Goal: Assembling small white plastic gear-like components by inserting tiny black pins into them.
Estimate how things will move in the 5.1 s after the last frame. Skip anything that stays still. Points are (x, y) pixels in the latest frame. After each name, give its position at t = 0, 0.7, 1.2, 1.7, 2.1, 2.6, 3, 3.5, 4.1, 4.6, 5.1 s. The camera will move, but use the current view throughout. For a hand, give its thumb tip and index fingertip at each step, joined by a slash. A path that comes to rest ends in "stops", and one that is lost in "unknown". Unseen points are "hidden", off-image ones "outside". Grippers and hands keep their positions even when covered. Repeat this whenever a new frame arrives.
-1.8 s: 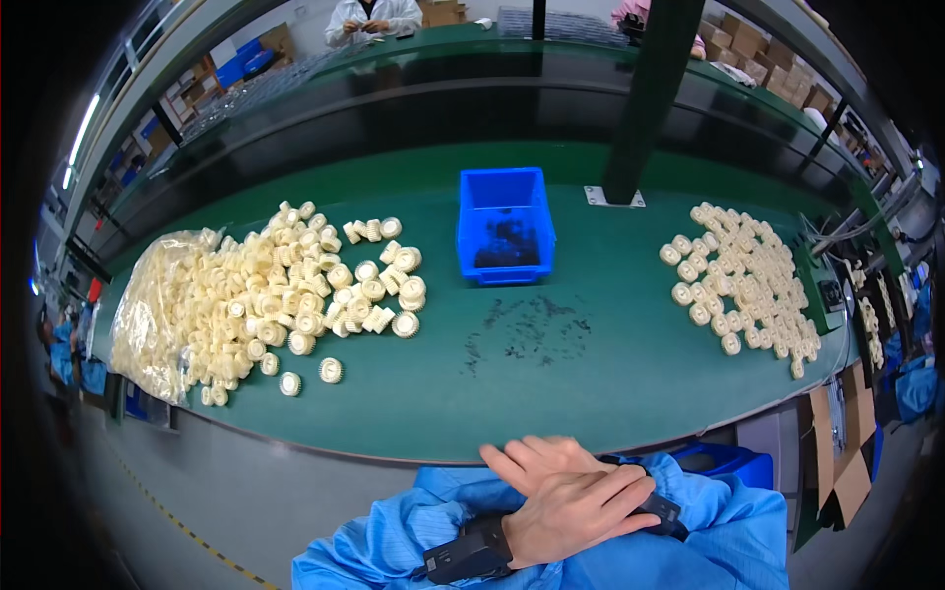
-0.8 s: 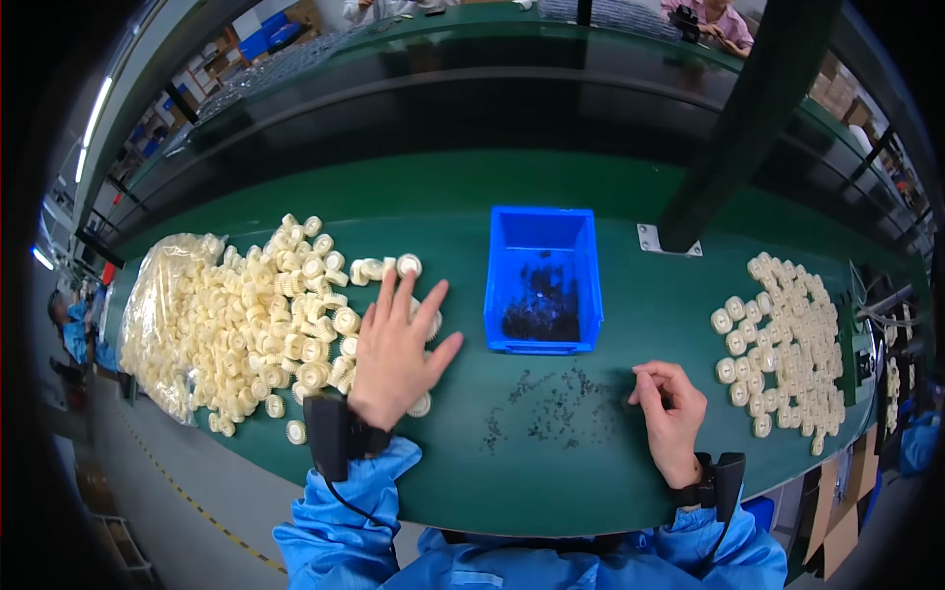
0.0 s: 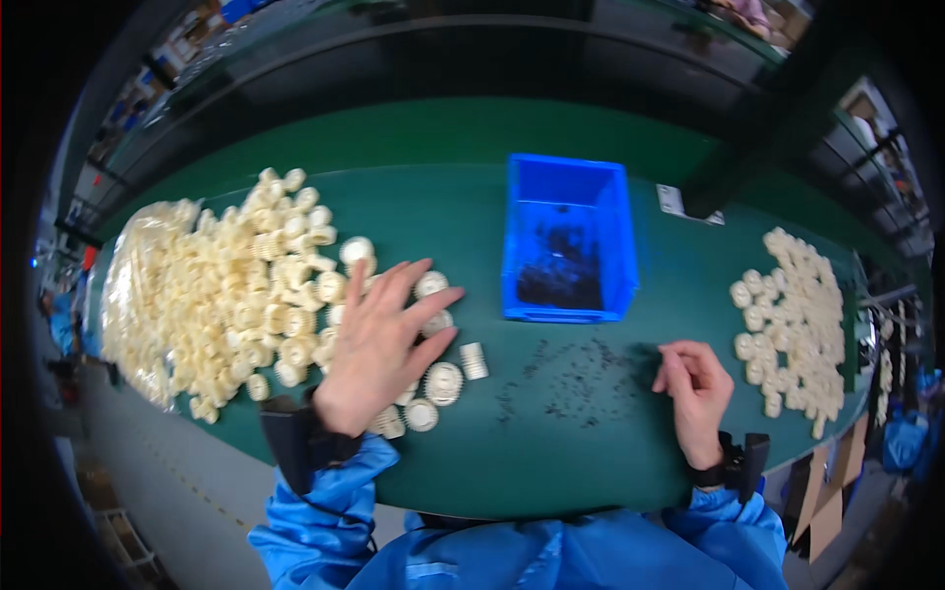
white plastic gear: hidden (477, 364) (538, 471) (573, 470) (571, 469) (572, 467) (575, 471) (572, 462) (569, 469) (567, 471) (736, 386)
left hand: (440, 330)/(450, 291) (467, 375)/(484, 345) (537, 491)/(547, 436) (570, 481)/(580, 437) (562, 479)/(569, 435) (564, 474)/(567, 434) (564, 479)/(572, 441) (562, 466)/(576, 425) (562, 464)/(575, 441) (565, 467)/(572, 439) (432, 391)/(440, 344)
right hand: (667, 357)/(662, 349) (658, 384)/(663, 379) (660, 382)/(654, 370) (593, 454)/(599, 449) (581, 463)/(586, 451) (580, 464)/(583, 453) (582, 469)/(586, 460) (580, 468)/(592, 449) (577, 469)/(592, 458) (574, 469)/(589, 452) (739, 378)/(753, 362)

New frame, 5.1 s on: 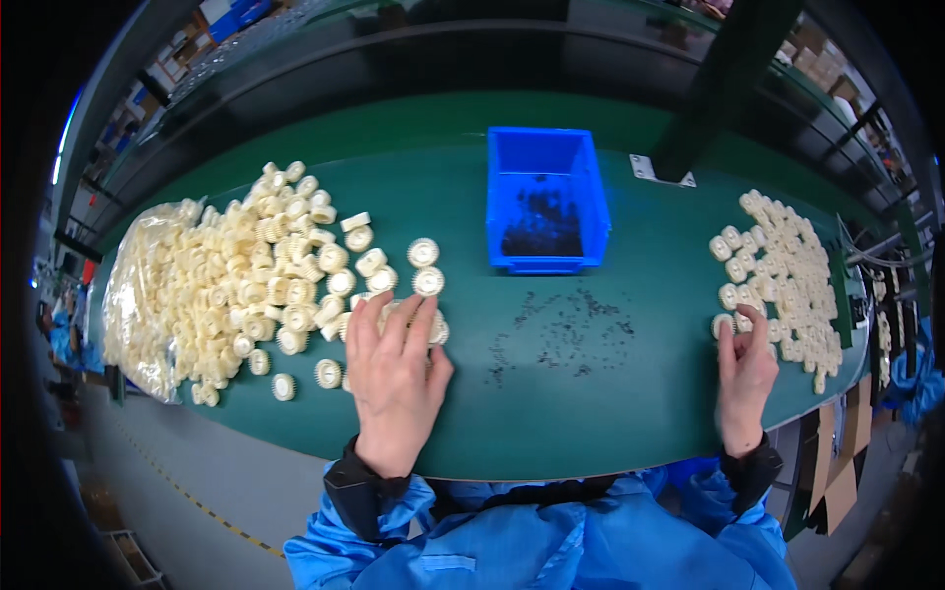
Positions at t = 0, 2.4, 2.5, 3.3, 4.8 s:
white plastic gear: hidden (565, 426) (566, 427) (555, 418) (712, 325)
white plastic gear: hidden (428, 334) (428, 334) (428, 334) (561, 398)
left hand: (424, 351)/(430, 300) (569, 443)/(570, 405) (569, 444)/(571, 405) (559, 427)/(558, 397) (561, 418)/(559, 376)
right hand: (728, 327)/(741, 310) (582, 430)/(581, 420) (582, 431)/(581, 420) (566, 424)/(579, 399) (604, 379)/(602, 368)

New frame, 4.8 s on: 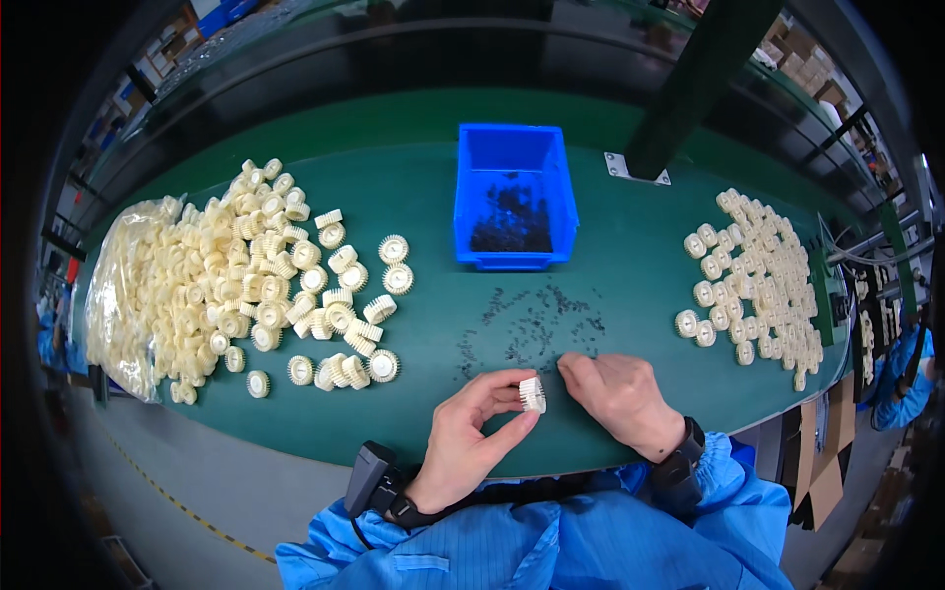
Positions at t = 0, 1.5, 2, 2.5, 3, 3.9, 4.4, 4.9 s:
white plastic gear: (532, 395) (532, 397) (540, 407) (529, 403) (519, 404) (670, 331) stops
white plastic gear: (380, 308) (380, 308) (380, 308) (380, 308) (380, 308) (384, 301) (520, 399) (529, 407)
right hand: (575, 376)/(573, 365) (549, 399)/(549, 385) (551, 409)/(549, 398) (548, 412)/(555, 392) (530, 414)/(537, 391) (612, 348)/(618, 346) (613, 336)/(621, 334) (549, 413)/(558, 398)

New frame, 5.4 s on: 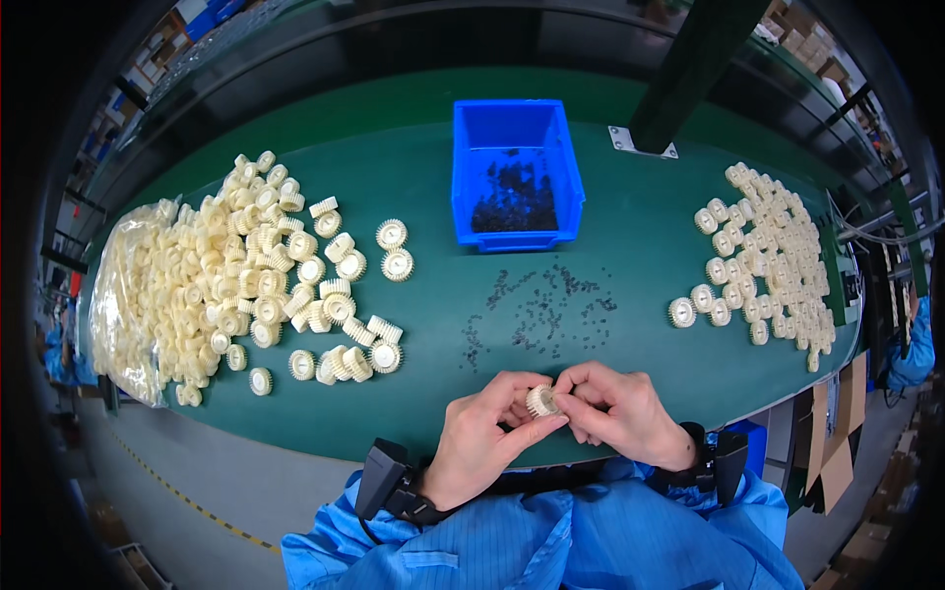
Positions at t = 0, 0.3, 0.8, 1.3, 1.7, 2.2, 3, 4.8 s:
white plastic gear: (542, 401) (546, 406) (545, 395) (552, 395) (666, 317) stops
white plastic gear: (384, 329) (384, 329) (384, 329) (384, 329) (384, 329) (439, 346) (538, 386) (548, 383)
left hand: (559, 419)/(544, 383) (562, 425)/(550, 389) (549, 409)/(547, 371) (548, 410)/(548, 378) (385, 353)/(365, 308) (440, 374)/(425, 326) (542, 407)/(540, 365) (543, 403)/(541, 356)
right hand: (558, 401)/(559, 391) (565, 407)/(559, 403) (565, 403)/(572, 386) (563, 405)/(574, 382) (639, 334)/(642, 324) (621, 341)/(617, 332) (570, 399)/(574, 386) (564, 388)/(562, 377)

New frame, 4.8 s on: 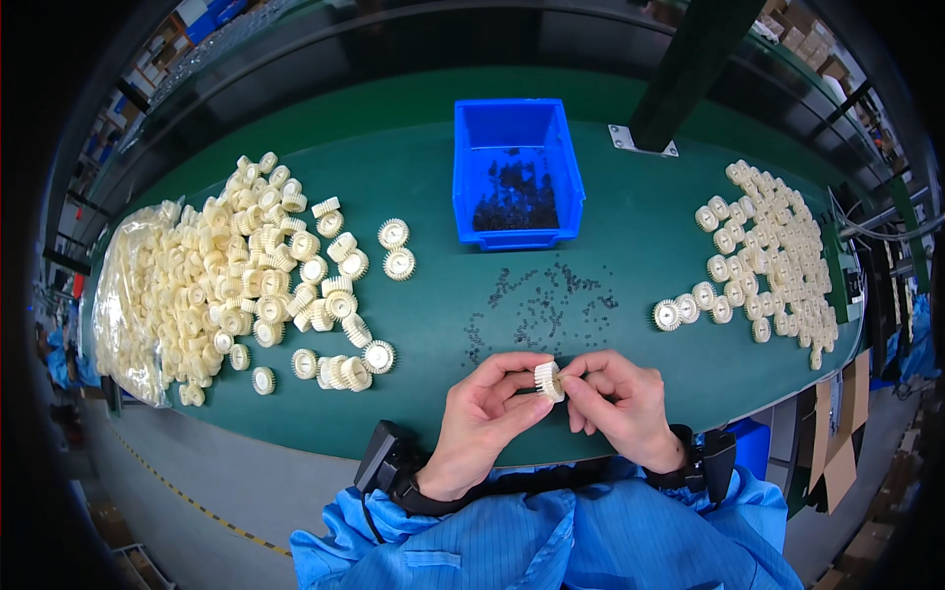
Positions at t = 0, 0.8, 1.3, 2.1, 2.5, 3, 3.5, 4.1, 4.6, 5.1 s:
white plastic gear: (549, 381) (546, 381) (650, 375) (703, 341) stops
white plastic gear: hidden hidden hidden (454, 392) (448, 388) (510, 395) (530, 395) (525, 392) (531, 404) (533, 393)
left hand: (545, 401)/(543, 355) (546, 396)/(548, 355) (460, 380)/(432, 326) (465, 410)/(428, 345) (455, 375)/(441, 335) (512, 418)/(514, 361) (535, 416)/(526, 366) (534, 412)/(523, 363) (542, 423)/(532, 371) (535, 408)/(533, 366)
right hand: (566, 386)/(564, 375) (561, 392)/(573, 374) (660, 374)/(669, 360) (592, 375)/(576, 352) (574, 357)/(579, 350) (552, 381)/(555, 369) (545, 396)/(547, 381) (545, 395)/(546, 383) (547, 412)/(546, 406) (551, 403)/(553, 375)

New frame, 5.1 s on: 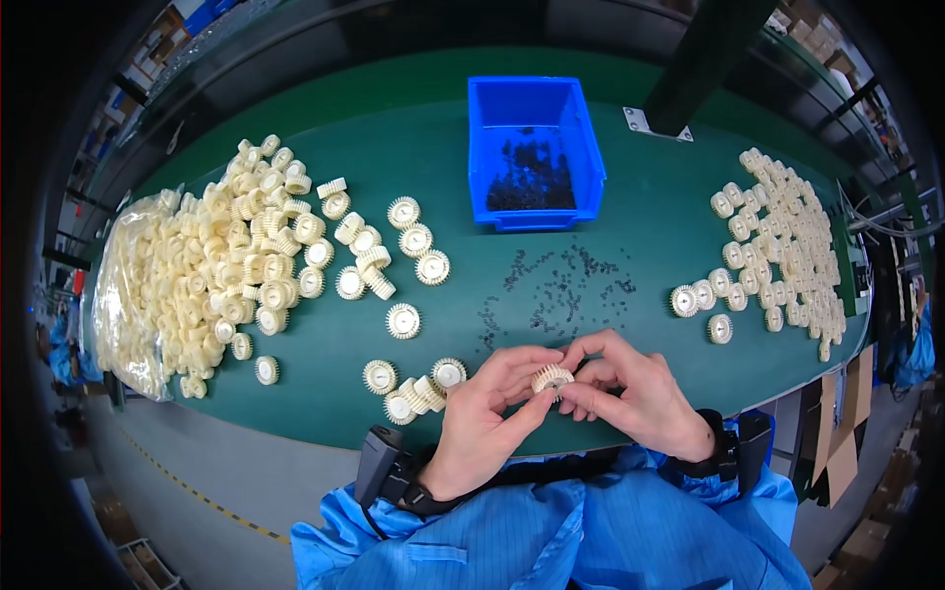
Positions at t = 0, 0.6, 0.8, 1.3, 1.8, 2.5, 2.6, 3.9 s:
white plastic gear: (552, 381) (664, 341) (680, 329) stops
white plastic gear: (449, 375) (449, 375) (447, 377) (506, 386) (555, 384) (557, 384) (558, 382) (696, 310)
left hand: (551, 396)/(550, 352) (482, 410)/(463, 365) (461, 398)/(442, 352) (517, 409)/(496, 360) (555, 412)/(547, 354) (553, 410)/(557, 351) (554, 409)/(559, 348) (455, 396)/(438, 350)
right hand: (568, 390)/(570, 361) (668, 343)/(676, 329) (641, 344)/(639, 331) (621, 349)/(627, 338) unknown

